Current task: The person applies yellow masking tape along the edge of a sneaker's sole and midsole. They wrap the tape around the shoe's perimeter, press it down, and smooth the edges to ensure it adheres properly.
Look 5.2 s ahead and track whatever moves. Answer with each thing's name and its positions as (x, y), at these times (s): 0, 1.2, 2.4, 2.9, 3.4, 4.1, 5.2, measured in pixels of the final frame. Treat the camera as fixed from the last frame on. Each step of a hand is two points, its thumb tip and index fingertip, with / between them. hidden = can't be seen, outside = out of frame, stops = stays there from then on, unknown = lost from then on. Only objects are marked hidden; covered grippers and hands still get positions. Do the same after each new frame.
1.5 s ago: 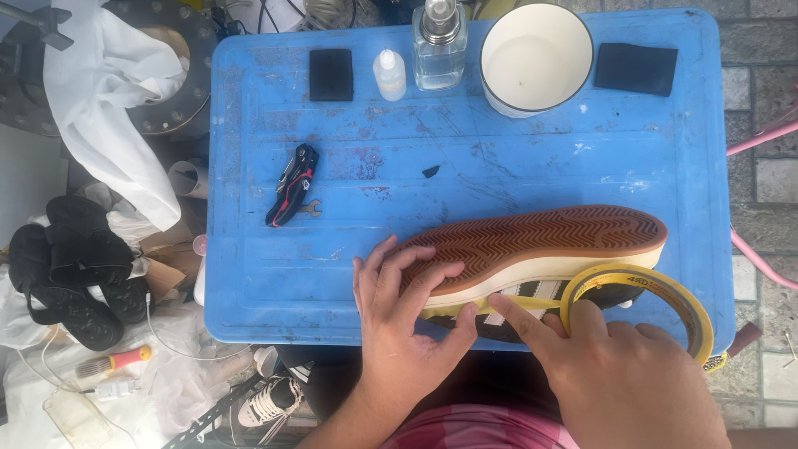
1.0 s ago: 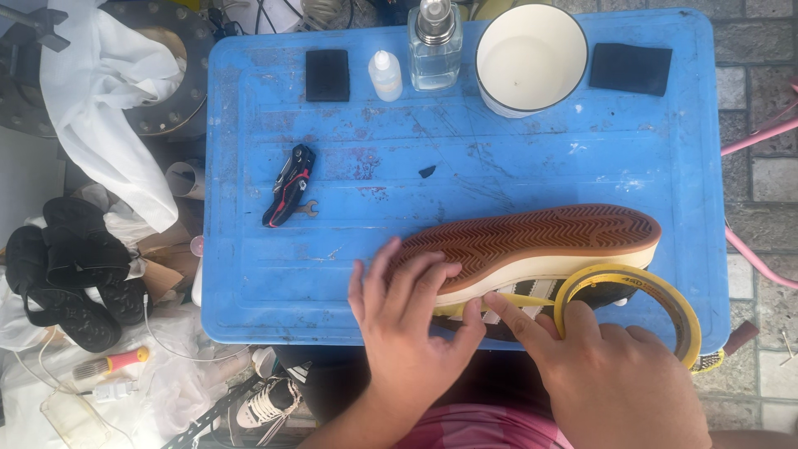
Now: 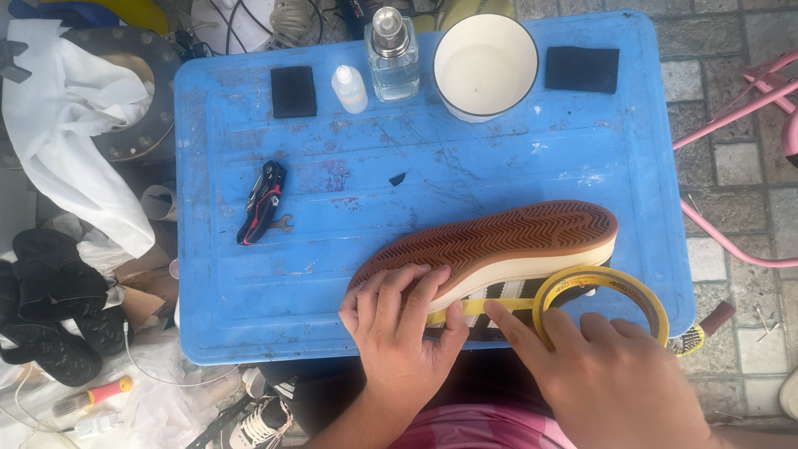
right hand: (559, 351)/(507, 299) (622, 415)/(637, 338) (567, 361)/(650, 299) (560, 353)/(646, 302) (559, 348)/(654, 310) (544, 354)/(644, 325) (530, 350)/(637, 309)

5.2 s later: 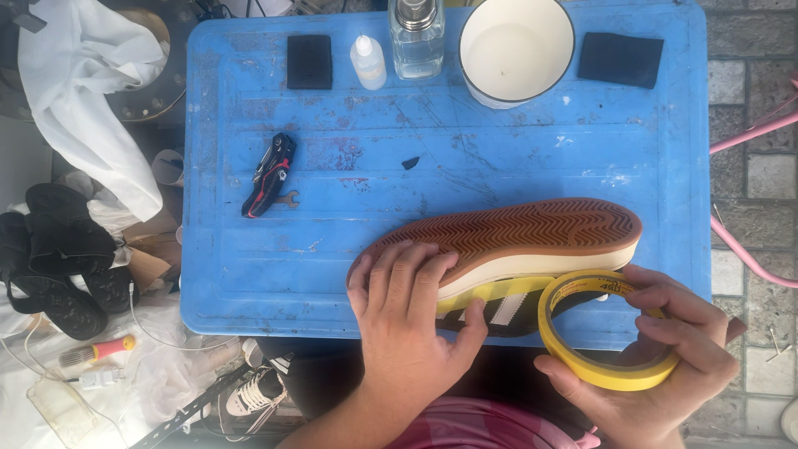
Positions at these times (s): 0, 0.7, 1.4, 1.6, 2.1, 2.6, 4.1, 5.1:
yellow masking tape roll: (608, 329) (604, 350) (601, 340) (605, 332) (611, 327) (606, 343) (603, 347) (613, 342)
left hand: (473, 300)/(450, 256) (481, 291)/(466, 253) (475, 288)/(466, 245) (458, 300)/(466, 235) (462, 287)/(467, 241) (497, 287)/(483, 242) (499, 288)/(481, 249) (493, 284)/(496, 235)
right hand: (537, 360)/(658, 326) (523, 377)/(651, 346) (524, 372)/(636, 332) (530, 365)/(651, 329) (540, 370)/(664, 320) (531, 381)/(652, 340) (525, 370)/(655, 343) (534, 366)/(660, 335)

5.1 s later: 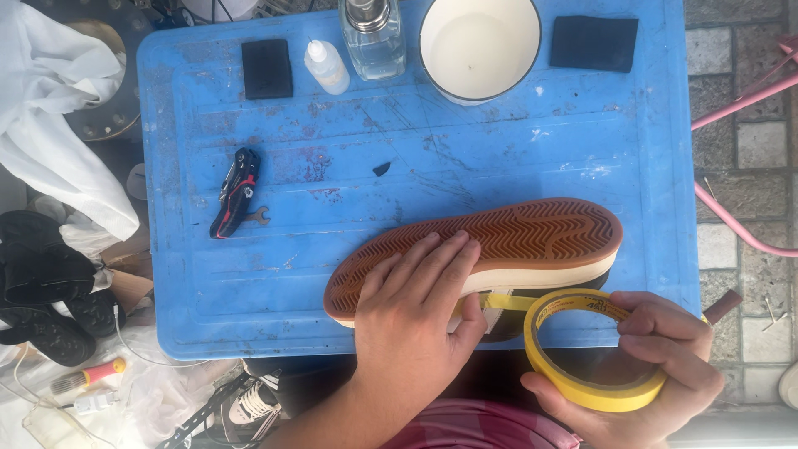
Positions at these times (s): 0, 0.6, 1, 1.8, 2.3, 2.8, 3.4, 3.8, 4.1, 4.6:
yellow masking tape roll: (596, 348) (590, 345) (604, 347) (606, 337) (599, 341) (603, 341) (634, 329) (651, 315) (657, 309) (660, 296)
left hand: (470, 292)/(469, 242) (490, 283)/(466, 243) (499, 288)/(469, 245) (497, 290)/(463, 242) (499, 292)/(488, 245) (519, 305)/(508, 239) (518, 294)/(507, 237) (517, 288)/(508, 236) (512, 280)/(503, 234) (513, 273)/(503, 225)
right hand: (516, 375)/(645, 339) (512, 375)/(631, 341) (526, 368)/(645, 351) (527, 361)/(648, 346) (520, 362)/(619, 356) (522, 358)/(630, 361) (553, 347)/(658, 349) (573, 320)/(683, 328) (574, 304)/(682, 317) (567, 274)/(742, 301)

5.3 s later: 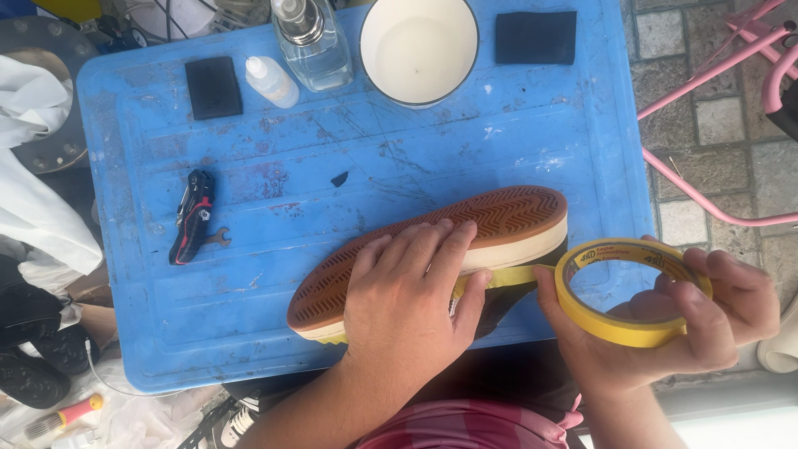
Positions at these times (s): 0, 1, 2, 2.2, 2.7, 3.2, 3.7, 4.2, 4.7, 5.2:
black sneaker with brown sole: (435, 264) (437, 264) (446, 275) (452, 275) (462, 273) (463, 272) (459, 277) (448, 301) (437, 420) outside
yellow masking tape roll: (632, 291) (633, 266) (643, 250) (647, 245) (650, 243) (642, 233) (644, 232) (651, 242) (646, 350) (551, 438)
left hand: (482, 269)/(465, 224) (482, 272)/(467, 225) (541, 281)/(544, 194) (546, 282)/(549, 195) (551, 278)/(553, 197) (553, 277)/(554, 195) (530, 268)/(550, 200) (569, 286)/(539, 222) (537, 418)/(514, 267) outside/(439, 363)
right hand: (553, 275)/(682, 297) (547, 266)/(676, 269) (581, 278)/(686, 255) (578, 267)/(687, 247) (570, 249)/(699, 237) (569, 243)/(689, 226) (568, 246)/(693, 221) (573, 263)/(709, 211) (582, 390)/(734, 318) outside

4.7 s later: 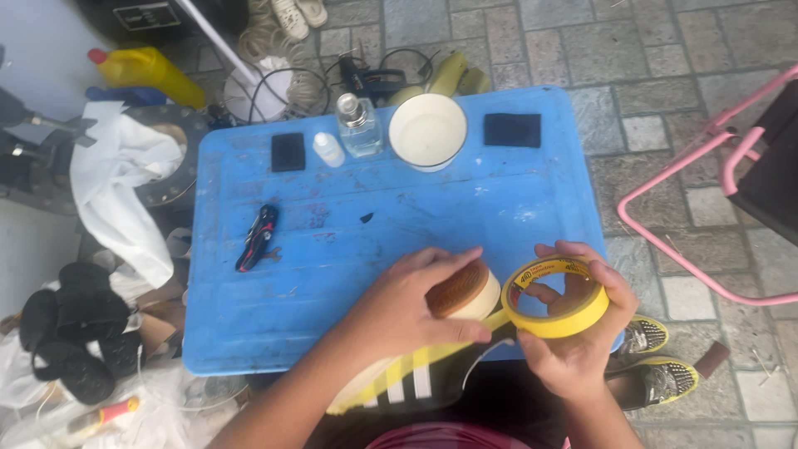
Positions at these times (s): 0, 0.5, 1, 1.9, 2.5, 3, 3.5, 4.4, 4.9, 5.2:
black sneaker with brown sole: (418, 349) (408, 390) (407, 393) (408, 396) stops
yellow masking tape roll: (555, 296) (478, 321) (482, 327) (476, 319) (471, 317) (456, 324) stops
left hand: (484, 344)/(476, 251) (449, 399)/(421, 305) (437, 399)/(418, 315) (436, 409)/(422, 319) (430, 408)/(421, 324) (436, 399)/(408, 328) (438, 409)/(412, 333) (437, 411)/(413, 335) (435, 417)/(412, 338) (431, 417)/(409, 339)
right hand: (518, 331)/(600, 268) (454, 368)/(515, 304) (448, 367)/(506, 303) (443, 369)/(497, 291) (440, 370)/(487, 289) (435, 372)/(471, 303) (440, 369)/(477, 296) (443, 363)/(470, 282) (445, 363)/(470, 281) (438, 363)/(472, 284)

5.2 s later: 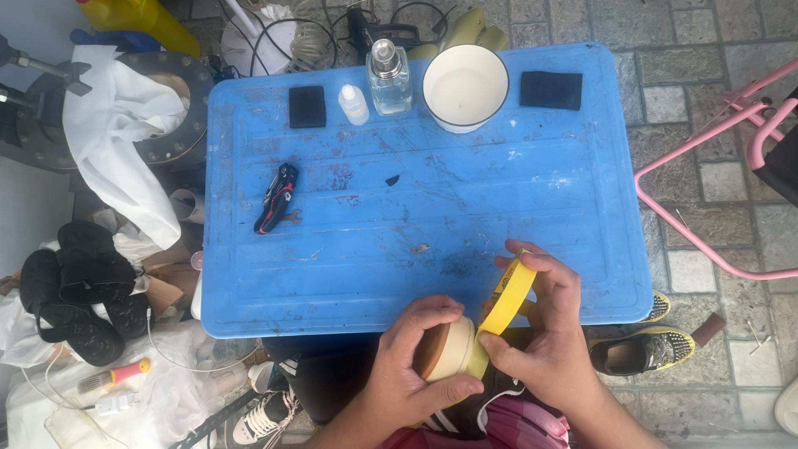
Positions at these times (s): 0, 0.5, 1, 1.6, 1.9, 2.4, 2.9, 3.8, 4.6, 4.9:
black sneaker with brown sole: (451, 372) (452, 366) (451, 379) (429, 265) (447, 277) (432, 265) (494, 240) (552, 222) stops
yellow masking tape roll: (509, 296) (504, 291) (491, 300) (375, 192) (289, 292) (305, 310) (434, 337) (522, 346) (544, 348) (556, 348)
left hand: (482, 391)/(457, 313) (472, 355)/(454, 308) (463, 351)/(447, 326) (335, 210)/(383, 197) (319, 244)/(337, 244) (355, 349)/(335, 239) (466, 330)/(423, 253) (524, 330)/(489, 246) (533, 328)/(499, 242) (534, 327)/(501, 243)
right hand: (483, 338)/(526, 258) (478, 333)/(520, 251) (508, 310)/(518, 247) (397, 219)/(395, 194) (305, 314)/(331, 281) (331, 323)/(325, 285) (440, 310)/(458, 295) (529, 296)/(542, 286) (556, 315)/(582, 299) (569, 315)/(595, 300)

